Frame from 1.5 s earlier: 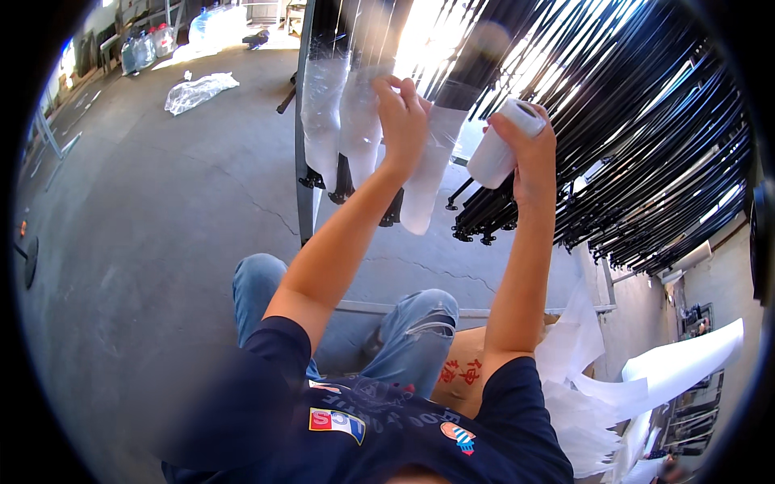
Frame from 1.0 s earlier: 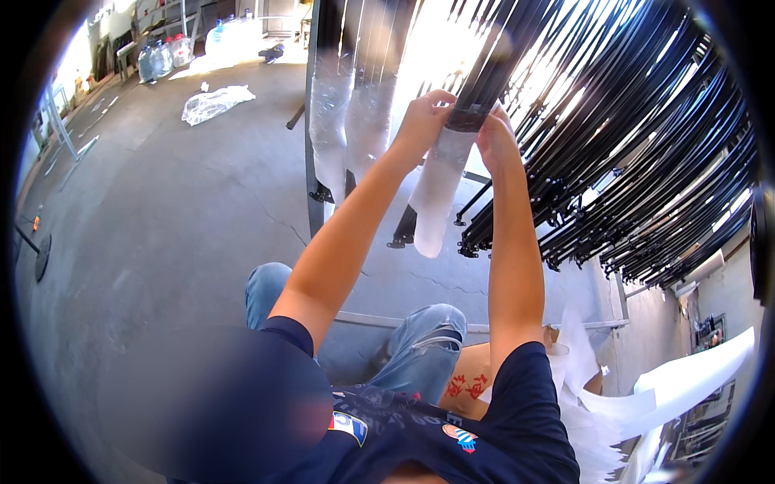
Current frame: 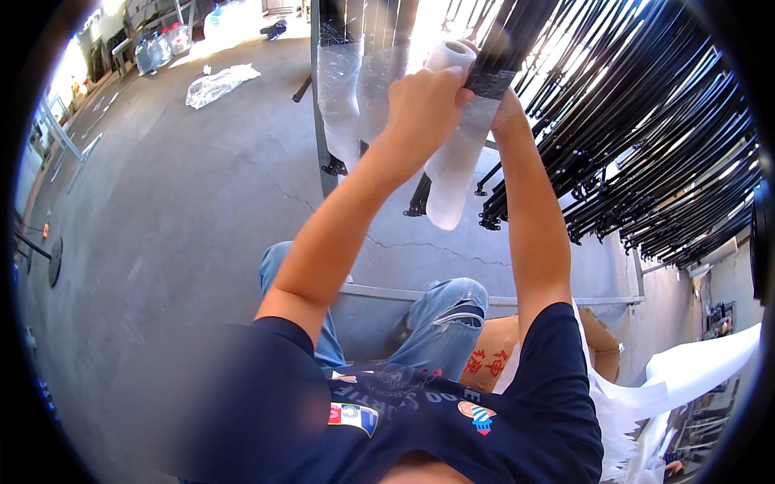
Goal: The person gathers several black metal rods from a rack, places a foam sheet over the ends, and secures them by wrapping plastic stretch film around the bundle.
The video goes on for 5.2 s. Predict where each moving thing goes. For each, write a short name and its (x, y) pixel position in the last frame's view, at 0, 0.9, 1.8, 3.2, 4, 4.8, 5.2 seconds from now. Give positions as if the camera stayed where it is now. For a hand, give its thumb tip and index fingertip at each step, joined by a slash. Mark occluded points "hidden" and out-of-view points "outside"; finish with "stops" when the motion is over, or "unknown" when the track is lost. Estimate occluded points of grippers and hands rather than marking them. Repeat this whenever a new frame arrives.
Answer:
roll of plastic stretch film: (446, 70) (442, 73) (509, 106) (423, 96) (438, 100) (433, 104) (442, 92)
black rod bundle with foam-wrapped end: (477, 116) (478, 113) (479, 112) (458, 118) (477, 118) (481, 124) (482, 124)
left hand: (458, 98)/(451, 83) (469, 89)/(445, 50) (524, 105)/(506, 83) (429, 120)/(407, 86) (455, 114)/(439, 88) (451, 111)/(436, 84) (465, 104)/(450, 79)
right hand: (481, 63)/(450, 45) (469, 84)/(468, 71) (514, 100)/(505, 88) (449, 88)/(432, 82) (465, 127)/(467, 110) (473, 137)/(472, 116) (475, 133)/(474, 115)

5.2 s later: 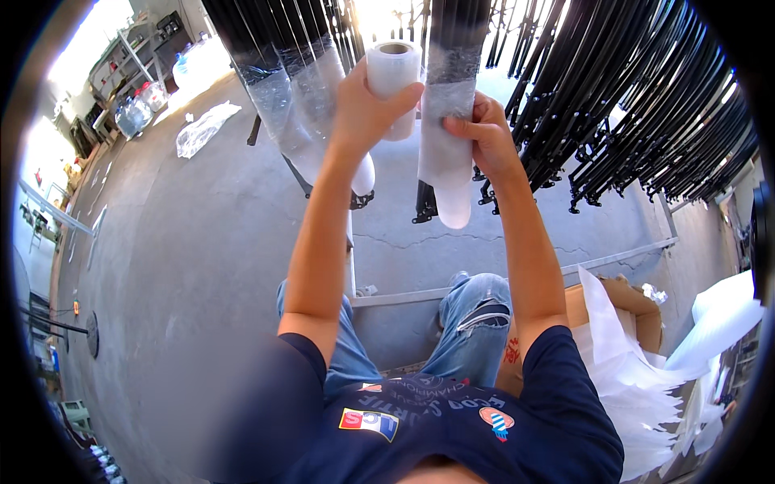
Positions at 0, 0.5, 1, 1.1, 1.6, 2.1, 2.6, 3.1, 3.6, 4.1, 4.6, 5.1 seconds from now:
roll of plastic stretch film: (394, 87) (451, 149) (498, 168) (485, 147) (373, 130) (385, 132) (398, 134) (401, 153) (432, 182) (457, 304) (426, 244) (461, 215)
black rod bundle with foam-wrapped end: (449, 109) (442, 89) (426, 110) (422, 113) (407, 116) (418, 108) (451, 105) (453, 107) (442, 108) (422, 116) (437, 116) (425, 113)
left hand: (421, 93)/(399, 70) (458, 175)/(440, 136) (425, 111)/(428, 118) (420, 108)/(425, 119) (383, 142)/(365, 108) (408, 110)/(414, 101) (402, 134)/(403, 121) (417, 160)/(417, 133) (447, 210)/(427, 162) (461, 346)/(480, 289) (437, 276)/(442, 225) (460, 264)/(490, 214)
right hand: (443, 122)/(439, 100) (473, 127)/(475, 114) (490, 159)/(485, 141) (476, 125)/(483, 122) (404, 125)/(389, 112) (396, 159)/(420, 121) (439, 149)/(445, 107) (452, 155)/(431, 125) (435, 152)/(416, 129) (457, 112)/(391, 102) (446, 147)/(425, 123) (556, 140)/(532, 131)

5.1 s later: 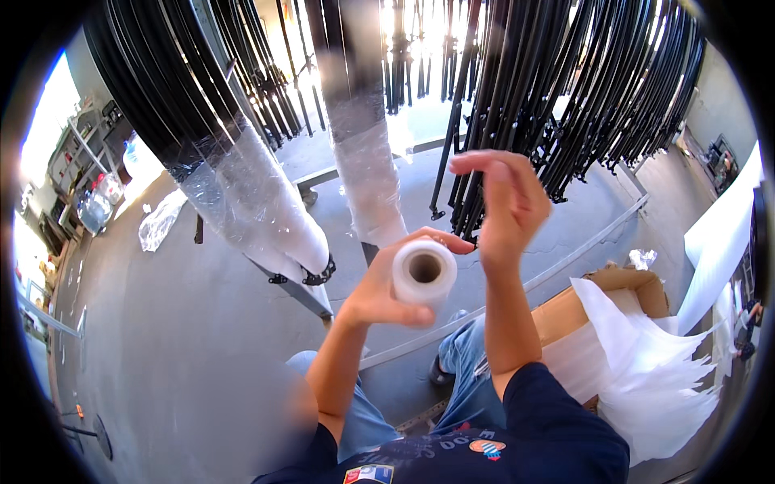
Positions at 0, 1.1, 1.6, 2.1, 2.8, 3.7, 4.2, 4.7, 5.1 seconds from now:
roll of plastic stretch film: (424, 273) (490, 320) (584, 393) (627, 372) (535, 338) (474, 305) (522, 315) (487, 286) (453, 315)
cardboard box of foam sheets: (593, 329) (583, 354) (572, 355) (622, 345) (631, 318) stops
left hand: (434, 327)/(454, 261) (491, 356)/(498, 310) (573, 412)/(598, 367) (613, 394)/(626, 361) (548, 355)/(565, 306) (487, 309)/(484, 277) (525, 306)/(527, 288) (497, 290)/(483, 264) (450, 322)/(446, 305)
right hand: (504, 162)/(476, 159) (514, 406)/(509, 401) (529, 397)/(537, 393) (586, 375)/(590, 376) (541, 392)/(538, 385) (487, 395)/(489, 396) (547, 305)/(519, 299) (489, 307)/(475, 281) (448, 328)/(447, 309)

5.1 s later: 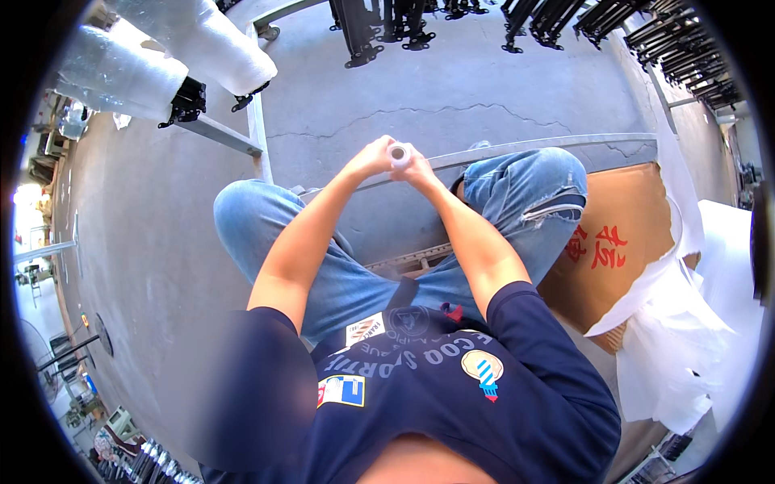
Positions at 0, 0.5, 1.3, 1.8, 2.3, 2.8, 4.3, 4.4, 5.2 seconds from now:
white foam sheet: (660, 266) (660, 266) (660, 266) (660, 266) (660, 266) (660, 266) (714, 102) (617, 16) outside
left hand: (392, 166)/(393, 144) (394, 170)/(395, 151) (396, 168)/(401, 160) (400, 164)/(396, 150) (350, 279)/(336, 282) (340, 330)/(332, 326) unknown
right hand: (390, 172)/(394, 149) (394, 178)/(397, 157) (398, 182)/(396, 161) (422, 170)/(416, 150) (433, 145)/(434, 125) (451, 119)/(458, 87) (732, 250)/(745, 217) (488, 108)/(449, 20) unknown

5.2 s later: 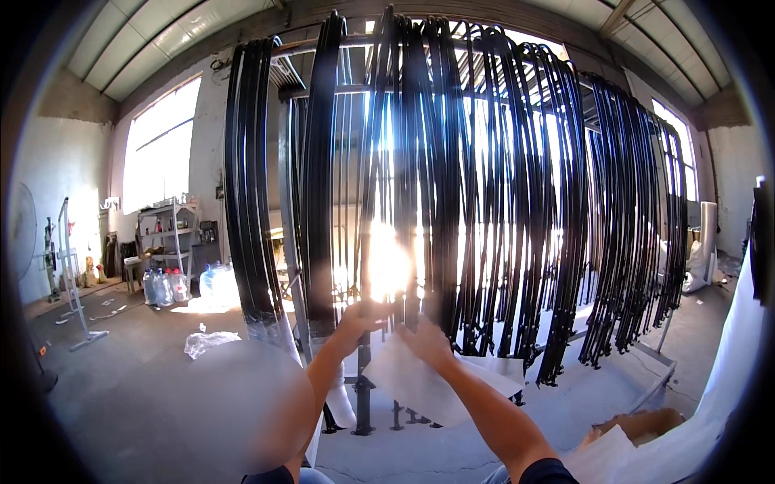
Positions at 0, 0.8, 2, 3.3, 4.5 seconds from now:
black rod bundle with foam-wrapped end: (322, 327) (322, 327) (328, 346) (294, 321) (318, 355)
white foam sheet: (434, 381) (445, 370) (431, 356) (428, 348) (411, 325)
bunch of bare black metal rods: (369, 309) (345, 310) (395, 295) (395, 282) (353, 252)
left hand: (376, 324)/(386, 309) (348, 298)/(352, 307) (356, 294)/(349, 273) (299, 234)/(296, 240) (360, 222)/(369, 228)
right hand: (399, 326)/(420, 316) (402, 313)/(410, 316) (386, 294)/(403, 299) (382, 285)/(387, 294) (409, 258)/(412, 246)

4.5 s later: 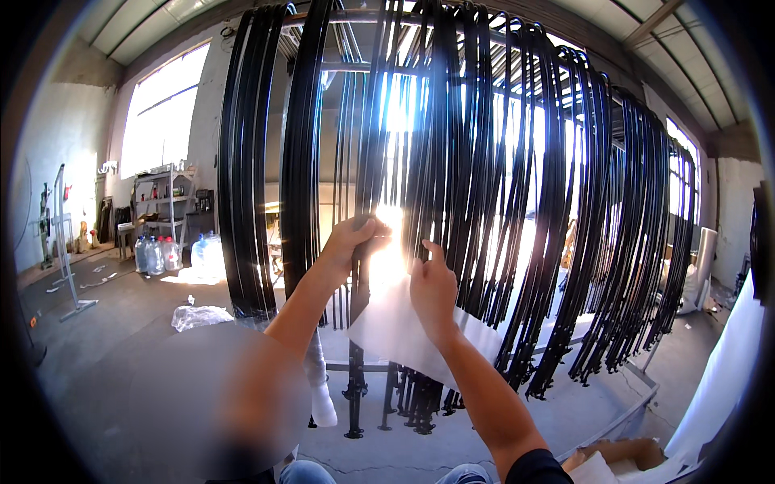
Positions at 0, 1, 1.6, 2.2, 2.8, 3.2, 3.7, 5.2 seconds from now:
white foam sheet: (418, 336) (420, 332) (451, 336) (426, 391) (414, 396) (429, 390) stops
bunch of bare black metal rods: (362, 254) (372, 252) (327, 260) (355, 322) (356, 343) (355, 342) (352, 351) (383, 354)
left hand: (373, 219)/(381, 226) (385, 232)/(391, 228) (337, 234)/(342, 231) (371, 296)/(375, 289) (359, 319)/(359, 312) (366, 320)/(363, 326) (373, 336)/(375, 346) (387, 369)/(386, 352)
right hand: (422, 262)/(425, 249) (388, 248)/(390, 252) (423, 269)/(422, 253) (367, 356)/(363, 334) (359, 359)/(370, 358) (379, 363)/(391, 353) (389, 357)/(397, 348) (393, 352)/(393, 348)

